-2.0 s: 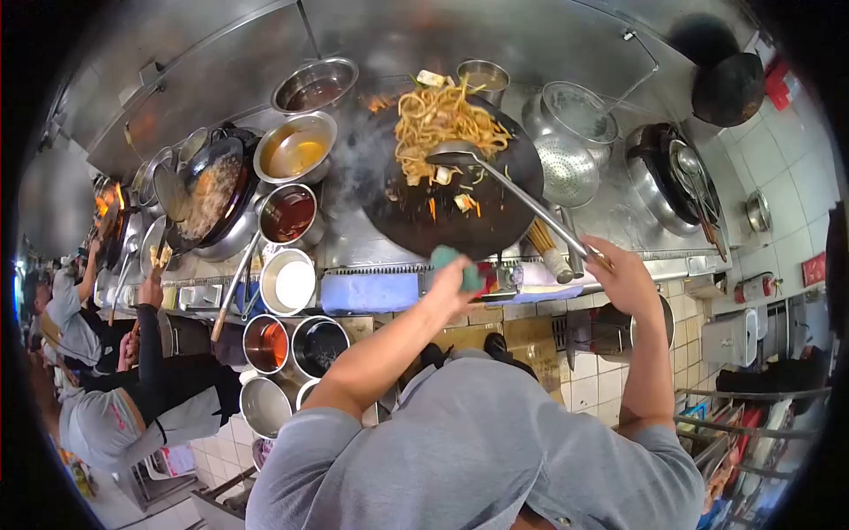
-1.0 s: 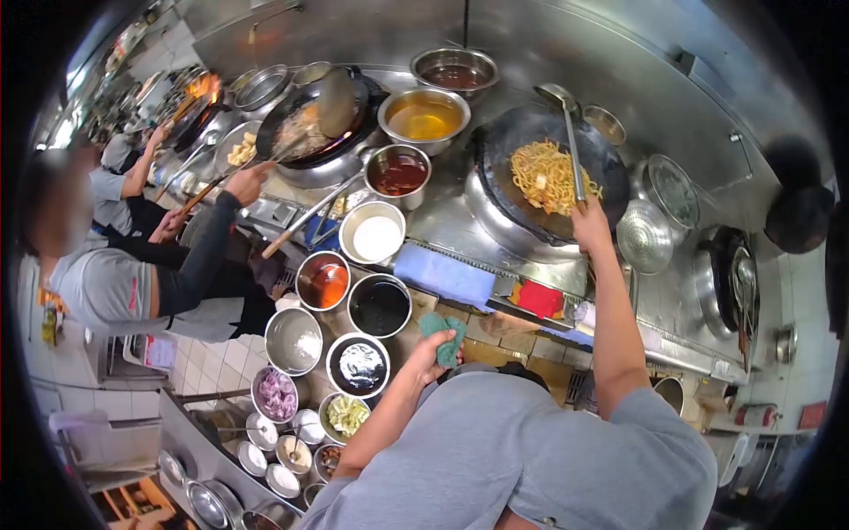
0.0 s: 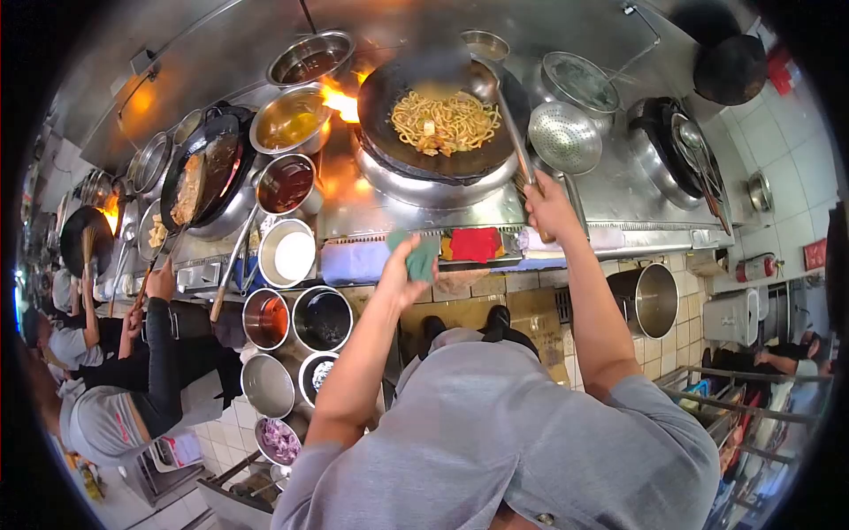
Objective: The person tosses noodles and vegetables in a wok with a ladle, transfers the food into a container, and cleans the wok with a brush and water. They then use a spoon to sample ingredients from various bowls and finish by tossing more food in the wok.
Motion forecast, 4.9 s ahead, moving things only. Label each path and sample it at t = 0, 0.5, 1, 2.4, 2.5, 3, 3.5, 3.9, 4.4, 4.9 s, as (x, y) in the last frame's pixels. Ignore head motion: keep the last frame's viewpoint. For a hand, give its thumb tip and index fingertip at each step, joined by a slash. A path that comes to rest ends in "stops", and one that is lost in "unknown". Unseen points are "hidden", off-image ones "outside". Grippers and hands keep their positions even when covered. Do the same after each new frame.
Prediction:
black wok: (442, 117) (446, 114) (449, 111) (453, 143) (454, 146) (451, 131) (446, 118) stops
long steel ladle with wooden handle: (512, 136) (501, 163) (522, 162) (520, 145) (528, 150) (524, 169) (574, 182) (503, 145) (476, 125) (537, 130)
green cloth: (415, 254) (451, 177) (449, 177) (458, 245) (462, 243) (460, 203) (450, 178) (446, 285) (416, 411) (444, 249)
stir-fried noodles with vegetables: (444, 122) (446, 132) (459, 116) (453, 97) (452, 95) (456, 137) (454, 132) (468, 123) stops
left hand: (414, 238)/(426, 243) (458, 159)/(463, 171) (457, 165)/(461, 169) (470, 232)/(471, 232) (474, 236)/(472, 237) (469, 193)/(475, 199) (458, 167)/(458, 170) (461, 280)/(458, 277) (432, 413)/(427, 412) (442, 234)/(452, 238)
right hand: (522, 188)/(524, 175) (541, 217)/(535, 200) (571, 223)/(568, 193) (581, 208)/(565, 173) (596, 214)/(581, 178) (591, 218)/(570, 185) (652, 241)/(637, 207) (516, 203)/(519, 183) (510, 166)/(498, 149) (553, 160)/(549, 150)

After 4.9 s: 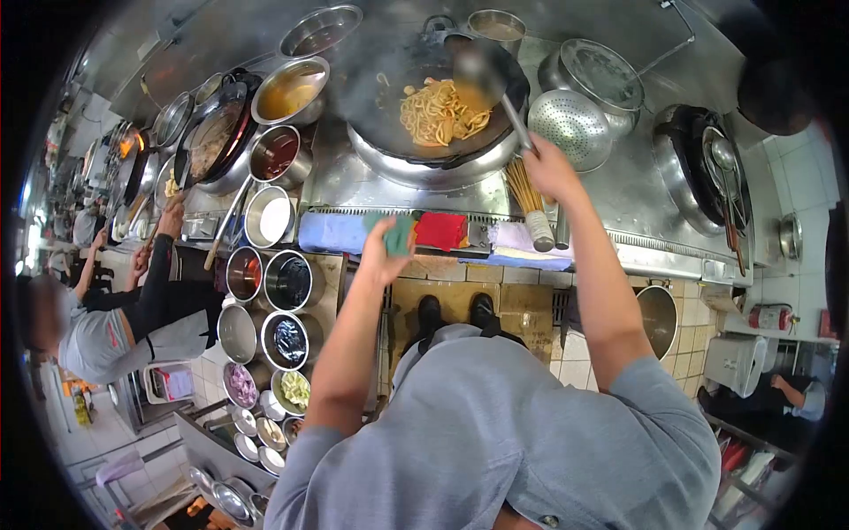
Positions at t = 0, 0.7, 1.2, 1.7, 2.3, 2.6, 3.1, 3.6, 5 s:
black wok: (432, 101) (435, 94) (425, 125) (420, 125) (419, 109) (453, 112) (419, 116) (427, 123) (619, 462)
long steel ladle with wooden handle: (512, 117) (470, 161) (458, 133) (462, 178) (507, 154) (496, 157) (437, 196) (432, 218) (558, 510)
green cloth: (391, 232) (416, 160) (417, 221) (408, 186) (421, 181) (433, 219) (390, 204) (397, 214) (569, 443)
stir-fried noodles with vegetables: (443, 113) (428, 102) (403, 96) (387, 133) (393, 126) (415, 96) (392, 126) (414, 132) (618, 495)
left hand: (391, 217)/(403, 222) (425, 153)/(427, 158) (425, 208)/(427, 211) (418, 173)/(424, 177) (429, 167)/(435, 172) (444, 213)/(428, 196) (401, 186)/(403, 193) (410, 208)/(408, 210) (572, 453)/(567, 450)
right hand: (526, 151)/(526, 140) (536, 264)/(534, 219) (521, 199)/(511, 165) (560, 258)/(540, 214) (573, 228)/(574, 199) (517, 197)/(519, 199) (465, 245)/(465, 238) (436, 275)/(428, 269) (516, 524)/(522, 519)

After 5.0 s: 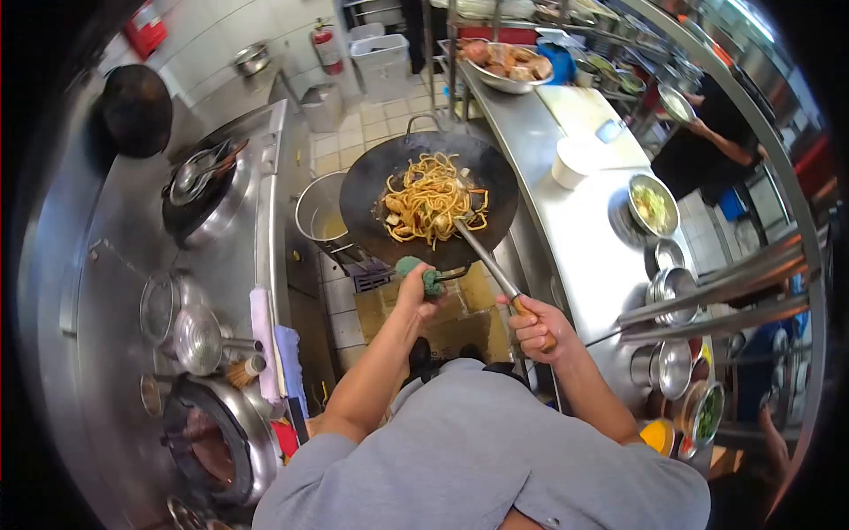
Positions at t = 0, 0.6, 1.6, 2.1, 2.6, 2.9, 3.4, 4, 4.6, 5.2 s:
black wok: (428, 199) (432, 202) (433, 199) (433, 206) (428, 197) (430, 189) (477, 139) (501, 120) (517, 120) (522, 114)
long steel ladle with wooden handle: (484, 258) (467, 260) (462, 252) (460, 252) (466, 248) (458, 237) (581, 163) (637, 174) (609, 192) (606, 201)
green cloth: (419, 274) (406, 270) (401, 263) (402, 268) (397, 264) (397, 253) (438, 208) (465, 183) (472, 173) (470, 169)
stir-fried noodles with vegetables: (431, 199) (432, 201) (431, 193) (433, 193) (433, 184) (425, 179) (487, 121) (527, 110) (526, 121) (531, 116)
left hand: (430, 264)/(430, 271) (417, 262)/(417, 267) (413, 258)/(413, 263) (413, 262)/(414, 268) (408, 253)/(409, 260) (409, 248)/(407, 253) (453, 203)/(452, 208) (474, 178)/(475, 182) (479, 165)/(484, 170) (480, 161)/(481, 167)
right hand: (523, 297)/(507, 299) (493, 301)/(475, 296) (476, 306)/(462, 300) (467, 313)/(457, 309) (470, 318)/(464, 313) (489, 294)/(466, 287) (625, 220)/(594, 211) (660, 222)/(644, 214) (602, 242)/(600, 239) (591, 259)/(602, 250)

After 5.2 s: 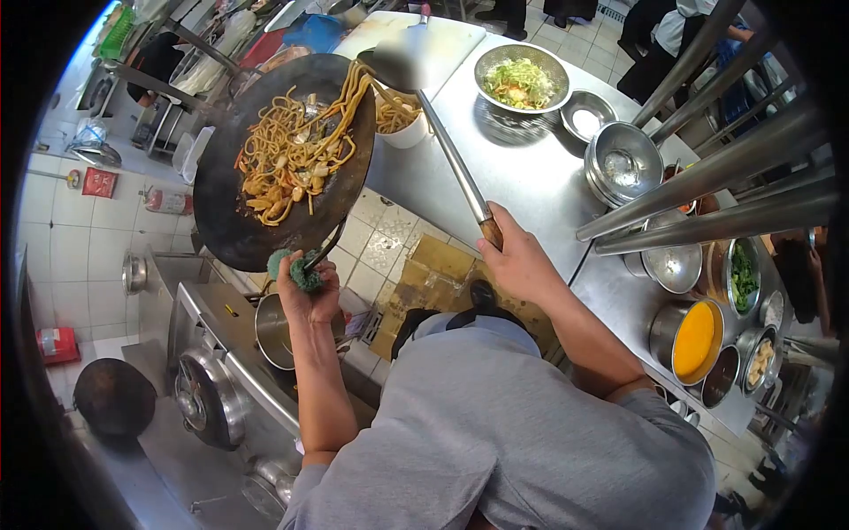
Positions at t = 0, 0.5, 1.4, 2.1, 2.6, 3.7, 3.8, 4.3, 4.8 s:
black wok: (285, 162) (284, 178) (277, 186) (270, 190) (268, 193) (263, 193) (261, 195) (257, 201) (253, 208)
long steel ladle with wooden handle: (448, 152) (476, 172) (461, 150) (415, 157) (414, 129) (404, 117) (391, 97) (341, 128) (315, 190)
green cloth: (295, 269) (297, 282) (295, 284) (296, 280) (298, 283) (297, 289) (299, 289) (303, 289) (305, 284)
stir-fried noodles with vegetables: (295, 152) (299, 173) (280, 182) (266, 190) (260, 190) (250, 192) (246, 193) (236, 200) (232, 216)
left hand: (295, 251)/(302, 256) (290, 267)/(305, 264) (293, 268)/(300, 270) (297, 265)/(302, 268) (298, 269)/(303, 272) (299, 275)/(304, 278) (300, 277)/(305, 280) (302, 274)/(308, 278) (302, 270)/(307, 271)
right hand: (484, 241)/(493, 208) (506, 266)/(497, 240) (541, 234)/(504, 222) (503, 234)/(475, 222) (513, 217)/(477, 205) (507, 189)/(476, 182) (512, 182)/(476, 175) (461, 232)/(458, 172) (420, 274)/(414, 228)

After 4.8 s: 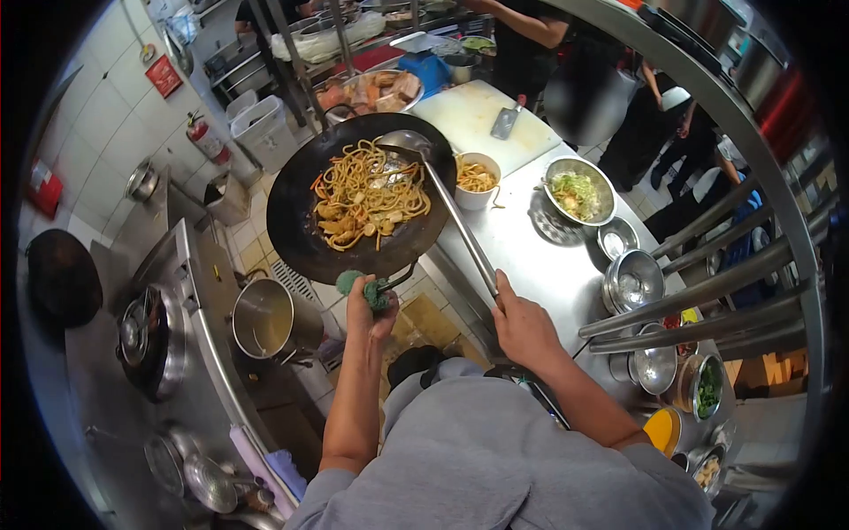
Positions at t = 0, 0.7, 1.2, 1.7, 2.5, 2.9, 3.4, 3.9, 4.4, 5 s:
black wok: (362, 199) (244, 339) outside outside outside stops
long steel ladle with wooden handle: (454, 215) (267, 327) (257, 529) outside outside stops
green cloth: (363, 289) (272, 446) outside outside (351, 489) (350, 446) (299, 333) (298, 292) (297, 293) (304, 273)
stir-fried noodles with vegetables: (367, 195) (233, 353) outside outside outside stops
left hand: (367, 275)/(370, 278) (267, 434)/(279, 437) outside outside (340, 482)/(350, 484) (359, 439)/(365, 449) (303, 323)/(308, 335) (305, 284)/(307, 295) (304, 286)/(304, 296) (312, 265)/(312, 275)
right hand: (495, 314)/(500, 279) (341, 436)/(328, 398) outside outside (485, 196)/(491, 195) (496, 189)/(499, 189) (452, 147)/(462, 143) (457, 160)/(463, 160) (478, 158)/(487, 152) (481, 195)/(488, 198)

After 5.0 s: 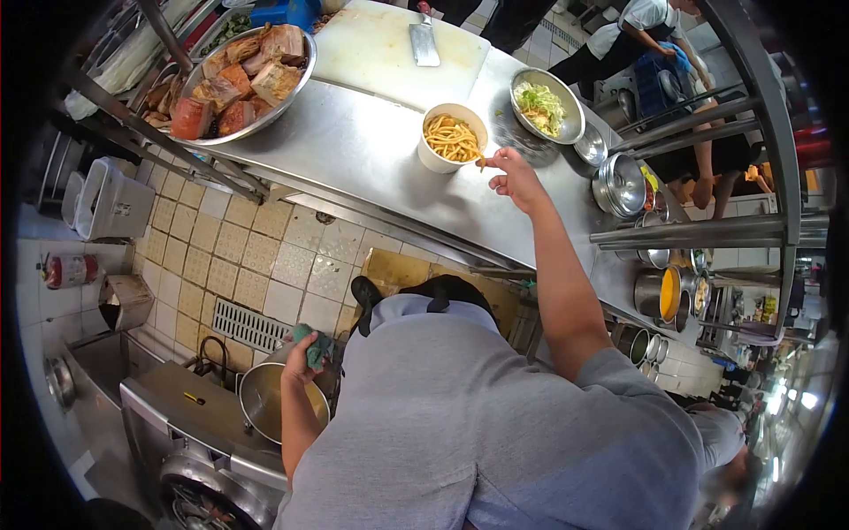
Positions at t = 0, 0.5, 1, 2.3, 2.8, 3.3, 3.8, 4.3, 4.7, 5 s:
green cloth: (312, 346) (357, 387) (514, 429) (554, 508) outside outside stops
left hand: (314, 332)/(319, 340) (361, 376)/(365, 379) (510, 424)/(503, 426) (550, 512)/(545, 509) outside outside stops
right hand: (492, 161)/(496, 158) (512, 154)/(496, 143) (481, 407)/(444, 410) (444, 468)/(442, 464) outside outside outside outside outside outside

